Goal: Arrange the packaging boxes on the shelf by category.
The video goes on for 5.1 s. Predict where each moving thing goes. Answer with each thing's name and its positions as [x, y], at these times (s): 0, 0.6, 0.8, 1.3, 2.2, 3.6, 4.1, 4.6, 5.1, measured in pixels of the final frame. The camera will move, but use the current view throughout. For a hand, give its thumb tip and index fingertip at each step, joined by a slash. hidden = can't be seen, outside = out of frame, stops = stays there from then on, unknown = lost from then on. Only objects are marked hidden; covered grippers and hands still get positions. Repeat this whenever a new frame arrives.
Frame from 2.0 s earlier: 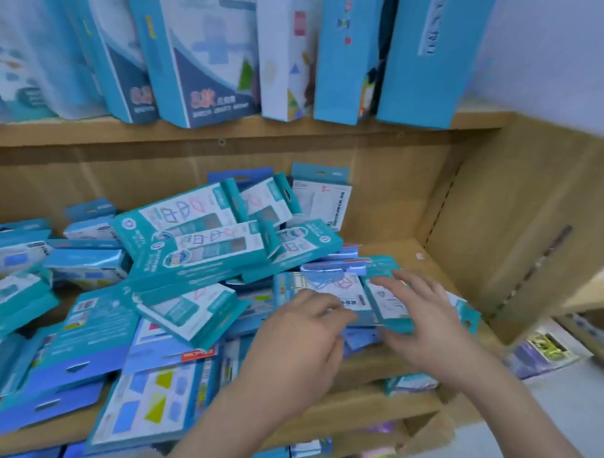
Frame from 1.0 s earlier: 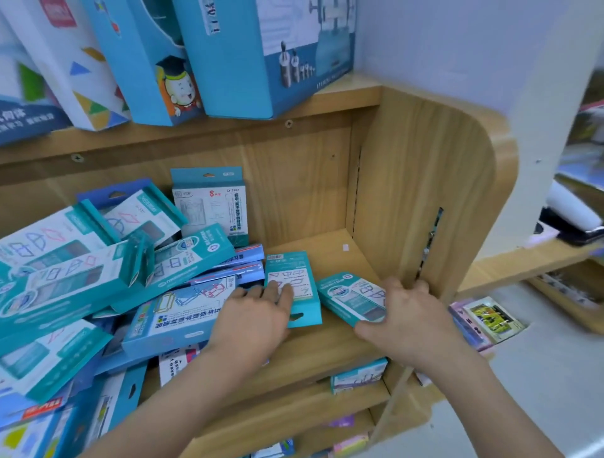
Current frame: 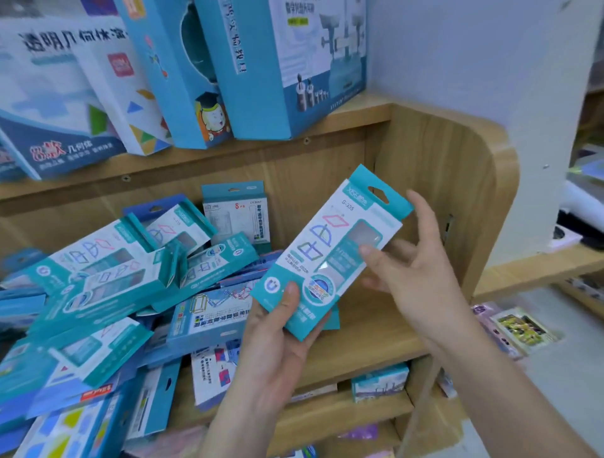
teal and white slim geometry box: [330, 250] [360, 222] [352, 230] [354, 212] [348, 173] stops
teal and white slim geometry box: [330, 319] [330, 319] [330, 319] [330, 319] [313, 280] [353, 270] [363, 220] [355, 207] [366, 204]
left hand: [299, 288]/[295, 268] [346, 253]/[336, 242] [343, 256]/[334, 247] [343, 234]/[336, 238] [316, 326]/[312, 304] [347, 289]/[339, 281] [354, 246]/[345, 237] [345, 232]/[334, 226] [335, 229]/[338, 224]
right hand: [361, 246]/[401, 189] [360, 277]/[380, 220] [355, 288]/[362, 238] [350, 259]/[353, 224] [331, 288]/[330, 273] [375, 278]/[371, 255] [366, 237]/[377, 217] [353, 222]/[367, 207] [362, 236]/[368, 208]

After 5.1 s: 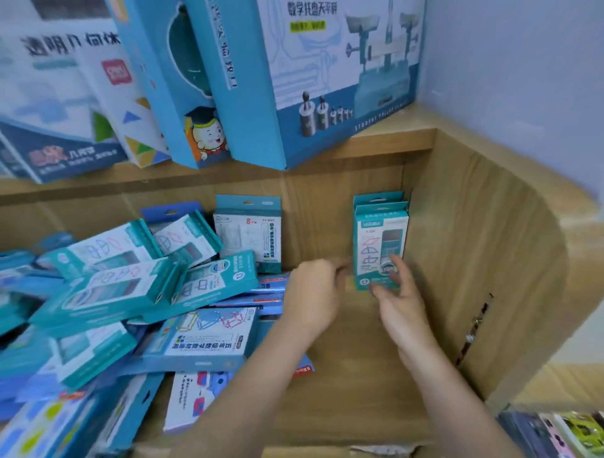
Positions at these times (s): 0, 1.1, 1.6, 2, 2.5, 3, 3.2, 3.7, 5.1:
teal and white slim geometry box: [380, 247] [368, 241] stops
teal and white slim geometry box: [109, 288] [88, 298] [77, 280] [105, 293] [155, 341] [157, 333] [143, 326] [31, 340] [384, 287]
teal and white slim geometry box: hidden hidden outside outside [84, 303] [41, 285] [16, 279] outside [306, 266]
left hand: [341, 268]/[348, 261] [40, 313]/[37, 296] outside/[5, 297] [76, 374]/[95, 354] [85, 327]/[103, 274] [80, 320]/[68, 277] [73, 298]/[64, 268] outside/[76, 276] [345, 308]/[308, 256]
right hand: [372, 281]/[387, 248] [119, 288]/[153, 269] [133, 256]/[152, 215] [126, 289]/[136, 272] [178, 315]/[167, 309] [176, 311]/[172, 307] [132, 281]/[184, 274] [2, 312]/[85, 266] [360, 310]/[414, 280]

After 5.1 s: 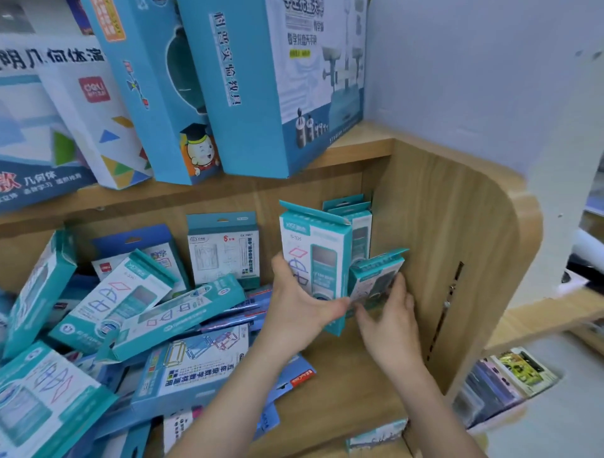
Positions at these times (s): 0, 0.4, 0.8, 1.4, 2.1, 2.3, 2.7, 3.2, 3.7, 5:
teal and white slim geometry box: [376, 276] [363, 236] [363, 236] [361, 240] [359, 222] [359, 222] [359, 222] [359, 222] [359, 222] hidden
teal and white slim geometry box: [316, 264] [342, 280] [359, 291] [358, 296] [356, 280] [362, 275] [363, 271] [362, 261] [367, 255] [367, 255]
teal and white slim geometry box: [40, 288] [40, 288] [40, 288] [40, 288] [40, 288] [40, 288] [40, 288] [40, 288] [40, 288] [64, 327]
left hand: [349, 300]/[306, 258] [372, 311]/[332, 284] [343, 312]/[346, 285] [351, 236]/[345, 223] [346, 306]/[330, 267] [347, 290]/[336, 288] [357, 291]/[338, 282] [349, 276]/[334, 254] [271, 293]/[289, 274] outside
right hand: [353, 303]/[394, 267] [371, 304]/[377, 263] [365, 303]/[368, 290] [372, 305]/[369, 290] [374, 301]/[387, 271] [371, 317]/[393, 269] [368, 310]/[386, 268] [364, 292]/[377, 245] [311, 282]/[296, 269] [40, 293]/[51, 286]

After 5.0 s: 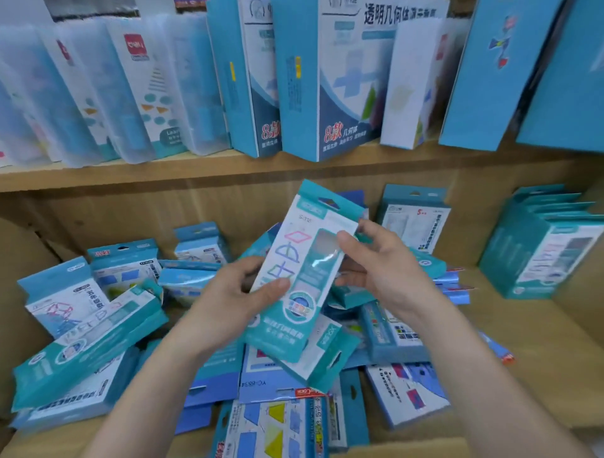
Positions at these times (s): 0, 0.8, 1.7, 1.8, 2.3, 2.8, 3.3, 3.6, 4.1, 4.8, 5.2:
teal and white slim geometry box: [302, 269] [277, 291] [581, 280] outside outside outside outside outside outside outside outside
teal and white slim geometry box: [363, 288] [373, 239] outside outside [586, 273] [590, 282] outside outside outside outside hidden
blue learning aid boxes with red labels: [453, 287] [453, 287] [453, 287] [453, 287] [453, 287] [453, 287] [453, 287] [453, 287] [453, 287] [453, 287] [441, 274]
light blue box with cuboid drawings: [396, 332] [396, 332] [396, 332] [396, 332] [396, 332] [396, 332] [396, 332] [396, 332] [396, 332] [430, 328] [433, 330]
left hand: [285, 280]/[290, 271] [272, 290]/[270, 283] [536, 314]/[529, 286] [545, 311]/[542, 283] [546, 320]/[546, 293] [541, 294]/[546, 275] [545, 297]/[540, 278] [570, 288]/[546, 274] [547, 293]/[536, 290] [484, 375]/[461, 324] [462, 373]/[456, 328]
right hand: [334, 235]/[332, 231] [393, 249]/[394, 239] [560, 317]/outside [576, 304]/outside [536, 306]/[601, 274] [548, 332]/[585, 299] [567, 326]/[590, 286] [594, 317]/outside outside [479, 305]/[460, 253] [463, 283]/[449, 244]

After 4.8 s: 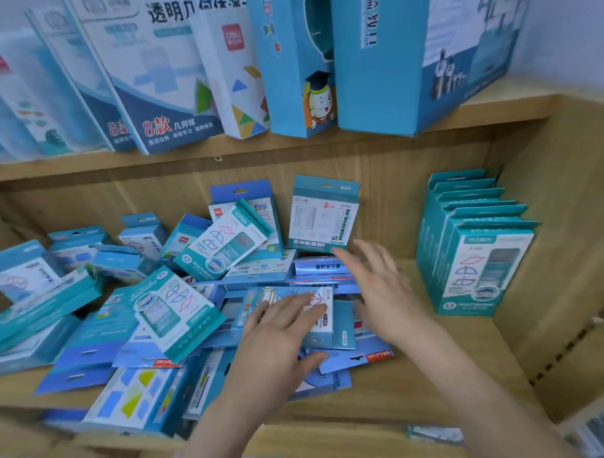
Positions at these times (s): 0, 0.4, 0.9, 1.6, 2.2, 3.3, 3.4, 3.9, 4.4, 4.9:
wide white and teal function kit box: [323, 214] [323, 214] [323, 214] [323, 214] [372, 246] [368, 237] [373, 231] [408, 261] [355, 254] [267, 283]
blue learning aid boxes with red labels: [323, 273] [329, 263] [360, 264] [319, 252] [336, 256] hidden hidden [323, 244] stops
left hand: [327, 362]/[324, 312] [317, 359]/[319, 315] [346, 414]/[358, 367] [345, 392]/[350, 346] [334, 256]/[342, 225] [314, 215]/[338, 222] [316, 228]/[332, 225] [402, 348]/[423, 303] [306, 296]/[309, 268] [212, 282]/[219, 276]
right hand: [362, 296]/[338, 242] [348, 272]/[337, 233] [380, 269]/[375, 236] [331, 274]/[320, 212] [390, 231]/[380, 213] [408, 261]/[394, 243] [423, 252]/[410, 229] [427, 259]/[434, 229] [372, 259]/[376, 224] [273, 259]/[289, 244]

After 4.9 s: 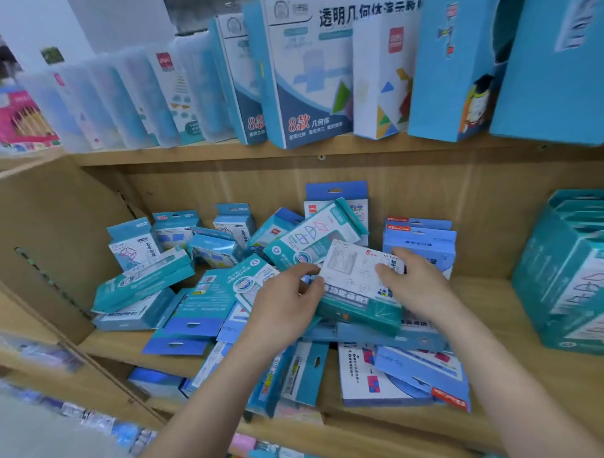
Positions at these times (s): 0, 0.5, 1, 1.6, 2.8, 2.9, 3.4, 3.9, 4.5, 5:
teal and white slim geometry box: [580, 321] [580, 321] [580, 321] outside outside outside outside outside hidden hidden
teal and white slim geometry box: [316, 236] [322, 233] [333, 198] outside outside outside outside outside hidden hidden
teal and white slim geometry box: [143, 279] [143, 279] [143, 279] [143, 279] [143, 279] [143, 279] [143, 279] [143, 279] [169, 267] [166, 263]
left hand: [320, 275]/[324, 270] [314, 247]/[301, 214] [309, 210]/[298, 187] outside [577, 334]/[563, 300] [582, 332]/[567, 291] [597, 339]/[572, 289] [439, 268]/[469, 265] [122, 289]/[126, 268] [109, 287]/[102, 255]
right hand: [377, 261]/[387, 248] [333, 301]/[356, 252] [326, 312]/[357, 255] [560, 376]/outside outside outside outside [487, 290]/[475, 275] [173, 292]/[170, 271] [126, 279]/[136, 276]

